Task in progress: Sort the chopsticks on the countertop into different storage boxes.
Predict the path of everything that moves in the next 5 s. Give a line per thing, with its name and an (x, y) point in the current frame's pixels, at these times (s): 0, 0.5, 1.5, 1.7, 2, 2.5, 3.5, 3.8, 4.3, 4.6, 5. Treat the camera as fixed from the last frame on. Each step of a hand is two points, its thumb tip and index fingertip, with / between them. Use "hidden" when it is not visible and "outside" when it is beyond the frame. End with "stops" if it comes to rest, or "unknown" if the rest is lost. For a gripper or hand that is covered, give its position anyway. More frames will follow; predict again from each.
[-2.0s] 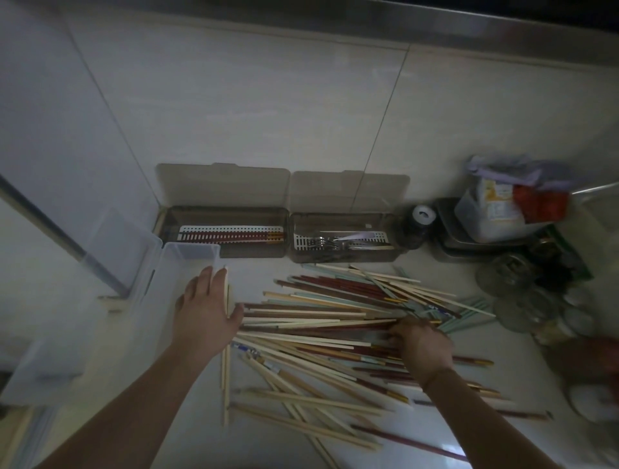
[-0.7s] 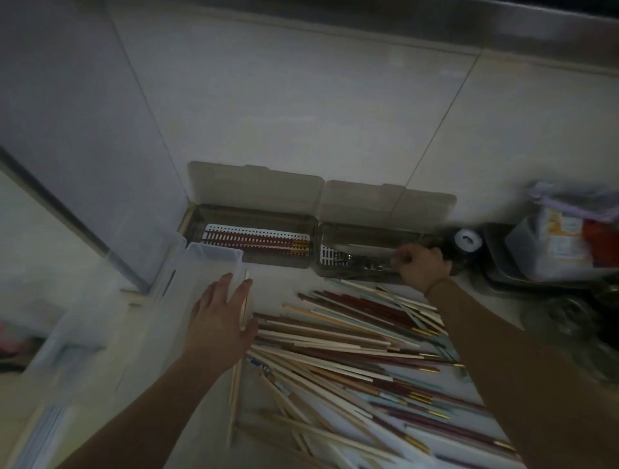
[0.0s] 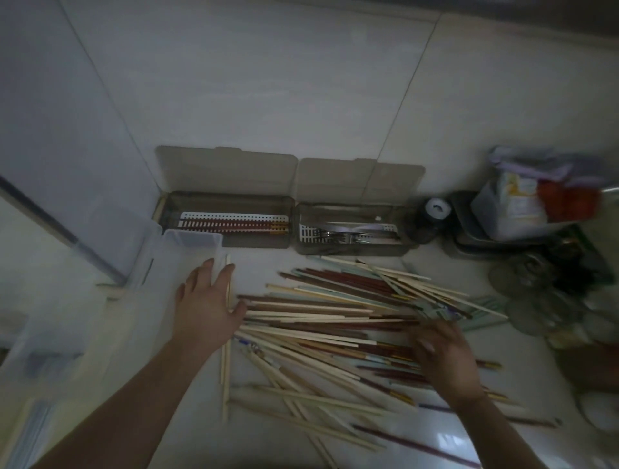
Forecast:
red chopstick with gold end: (414, 358) (435, 370) (319, 259) (232, 216) (212, 223) (231, 225) hidden hidden hidden hidden hidden
red chopstick with gold end: hidden hidden hidden hidden hidden hidden (380, 336) (393, 286) (249, 222) (239, 223) (235, 224)
left hand: (242, 303)/(227, 267) (241, 298)/(224, 265) (239, 299)/(225, 278) stops
right hand: (415, 343)/(411, 338) (452, 369)/(440, 359) (380, 281)/(365, 270) (307, 246)/(288, 227) (273, 235)/(252, 222) (392, 282)/(383, 276) (429, 343)/(421, 335) (445, 279)/(440, 278) (303, 218)/(303, 211) (287, 219)/(283, 211) (365, 265)/(360, 261)

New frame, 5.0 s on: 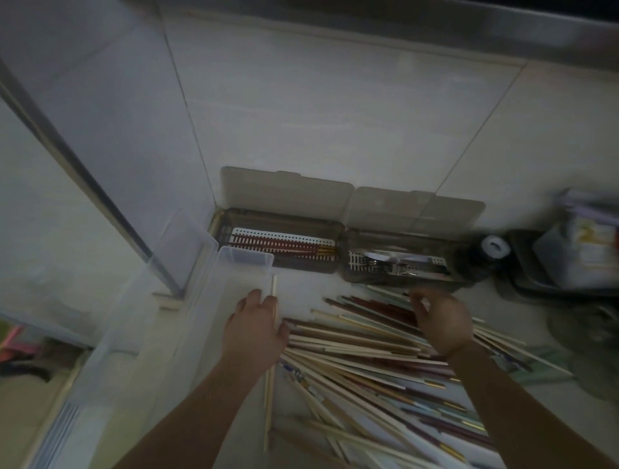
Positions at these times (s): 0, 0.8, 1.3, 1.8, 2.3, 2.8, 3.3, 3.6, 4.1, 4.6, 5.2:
red chopsticks with gold ends: (387, 310) (397, 318) (302, 239) (271, 248) (286, 250) hidden hidden hidden hidden hidden hidden
red chopstick with gold end: hidden hidden hidden hidden hidden hidden hidden (472, 341) (474, 319) (425, 269) (285, 247)
long cream chopstick: (517, 350) (517, 350) (517, 350) (502, 350) (487, 349) (475, 349) (485, 361) (491, 368) (501, 380) hidden hidden
dark brown chopstick with blue band: hidden hidden hidden hidden hidden (443, 328) (447, 333) (458, 350) (458, 350) hidden hidden
right hand: (416, 301)/(411, 295) (416, 321)/(409, 312) (328, 255)/(317, 239) (312, 265)/(289, 252) (479, 314)/(471, 311) (492, 365)/(480, 350) (494, 361)/(484, 354) (494, 353)/(490, 349) (538, 340)/(536, 332) (483, 278)/(485, 272) (353, 254)/(350, 259)

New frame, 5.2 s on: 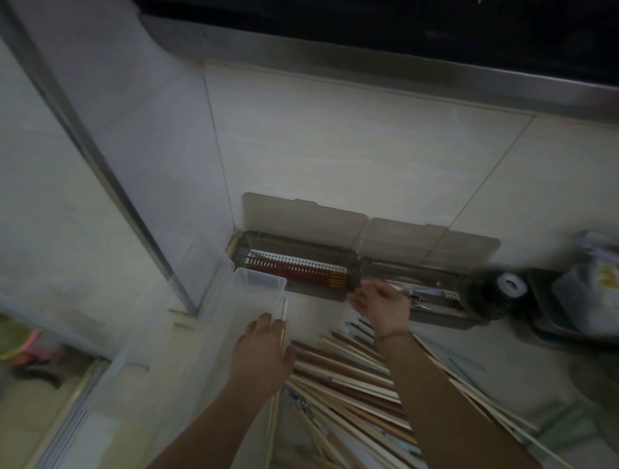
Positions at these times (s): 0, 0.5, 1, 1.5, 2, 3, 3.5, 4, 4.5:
red chopstick with gold end: hidden hidden hidden (414, 353) (414, 353) (376, 281) (297, 269) (297, 269) hidden
long cream chopstick: hidden (535, 439) (553, 421) (536, 401) (520, 382) (526, 392) stops
dark brown chopstick with blue band: hidden (441, 368) (461, 372) (499, 395) (472, 358) (484, 368) stops
right hand: (366, 284)/(362, 288) (472, 400)/(470, 397) (498, 401)/(491, 399) (536, 437)/(527, 429) (487, 406)/(487, 383) (409, 296)/(408, 296) (388, 294)/(382, 288) (461, 422)/(456, 405) (496, 446)/(491, 433)

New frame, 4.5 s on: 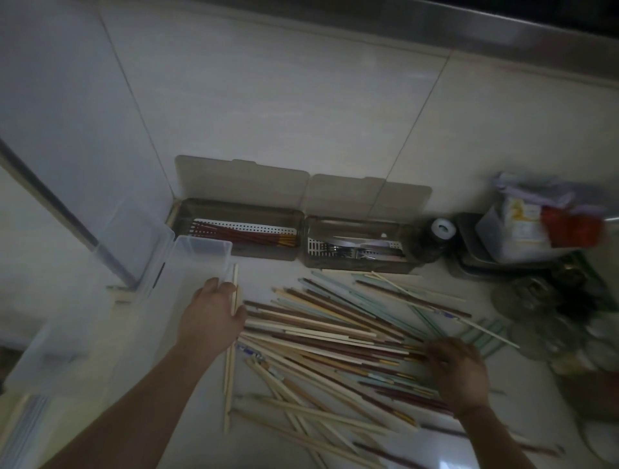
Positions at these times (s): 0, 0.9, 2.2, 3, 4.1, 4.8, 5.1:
red chopstick with gold end: (353, 305) (357, 303) (244, 234) (244, 234) hidden hidden hidden
red chopstick with gold end: hidden hidden hidden (375, 349) (397, 341) (303, 231) (243, 233)
right hand: (431, 365)/(427, 355) (407, 327)/(401, 326) (336, 260)/(330, 256) (430, 375)/(428, 362) (466, 344)/(458, 342) (354, 237)/(357, 238) (327, 245)/(322, 248)

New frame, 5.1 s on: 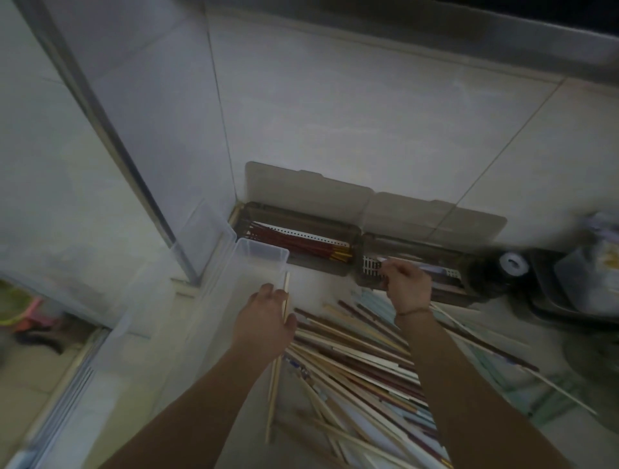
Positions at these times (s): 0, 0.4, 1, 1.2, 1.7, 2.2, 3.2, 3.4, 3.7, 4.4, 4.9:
red chopstick with gold end: hidden hidden (406, 362) (419, 370) (421, 372) (454, 356) (301, 243) (301, 243) hidden hidden hidden
red chopstick with gold end: hidden hidden hidden hidden hidden hidden hidden hidden (405, 384) (397, 380) (442, 367)
right hand: (385, 266)/(379, 269) (463, 344)/(460, 341) (456, 388)/(457, 376) (485, 389)/(480, 377) (475, 402)/(469, 388) (522, 372)/(512, 366) (416, 300)/(413, 295) (472, 354)/(469, 349) (476, 419)/(470, 418) (453, 422)/(450, 417) (495, 398)/(490, 395)

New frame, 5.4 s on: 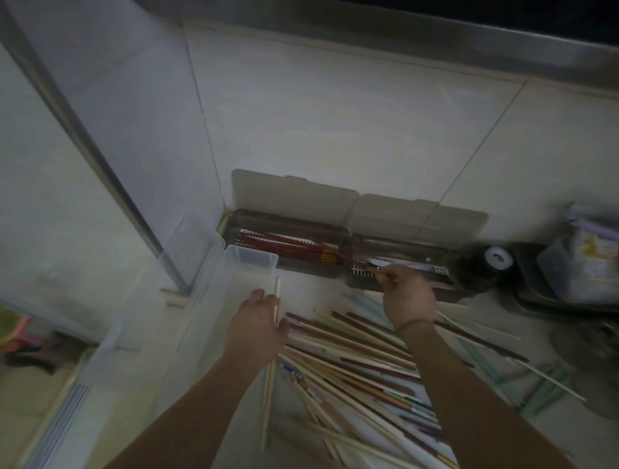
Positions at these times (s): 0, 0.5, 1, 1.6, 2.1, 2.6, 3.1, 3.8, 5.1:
red chopstick with gold end: (327, 254) (297, 248) (297, 248) (297, 248) hidden hidden hidden hidden hidden
red chopstick with gold end: hidden (386, 370) (386, 370) (386, 370) (386, 370) (406, 379) (367, 269) (292, 248) (292, 248)
right hand: (382, 274)/(378, 275) (362, 259)/(370, 265) (369, 300)/(371, 278) (363, 291)/(368, 272) (480, 405)/(476, 402) (476, 415)/(472, 402) (425, 289)/(421, 286) (412, 302)/(407, 302) (482, 452)/(476, 439)

